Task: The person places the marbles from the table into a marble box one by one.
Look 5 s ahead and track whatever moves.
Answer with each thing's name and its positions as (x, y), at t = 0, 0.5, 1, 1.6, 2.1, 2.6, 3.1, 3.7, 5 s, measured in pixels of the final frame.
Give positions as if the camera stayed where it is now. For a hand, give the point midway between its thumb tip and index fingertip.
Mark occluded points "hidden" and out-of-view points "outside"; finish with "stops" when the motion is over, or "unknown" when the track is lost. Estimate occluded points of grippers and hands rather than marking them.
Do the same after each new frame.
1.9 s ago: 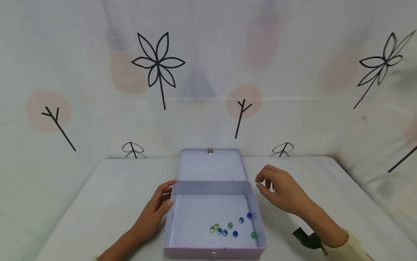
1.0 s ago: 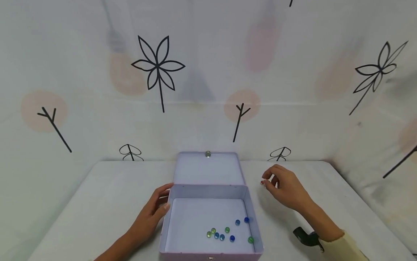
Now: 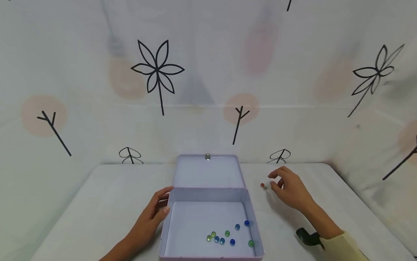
right hand: (277, 182) (277, 184) (276, 186) (276, 189) (278, 193) (277, 191) (272, 189) stops

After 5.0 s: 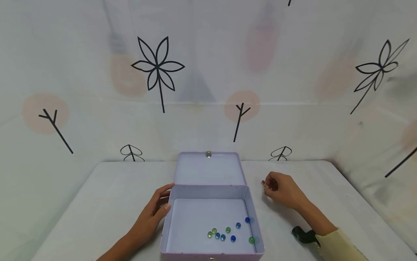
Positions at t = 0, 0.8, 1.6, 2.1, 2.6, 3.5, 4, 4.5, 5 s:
amber glass marble: (265, 186) (256, 185) (246, 193) (246, 241) stops
right hand: (273, 189) (262, 187) (252, 196) (252, 197) (252, 195) (266, 177) (271, 177) (270, 183) (272, 185)

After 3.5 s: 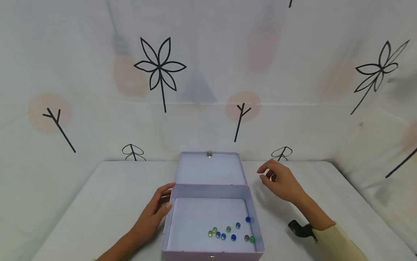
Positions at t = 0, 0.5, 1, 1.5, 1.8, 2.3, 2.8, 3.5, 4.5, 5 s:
red glass marble: (264, 183) (264, 183) (264, 183) (264, 183) (264, 183) (264, 185) (263, 184) (260, 179) (247, 185) (244, 191)
right hand: (266, 177) (271, 177) (270, 182) (272, 185) (269, 185) (272, 187) (271, 186) (268, 183) (256, 189) (251, 195)

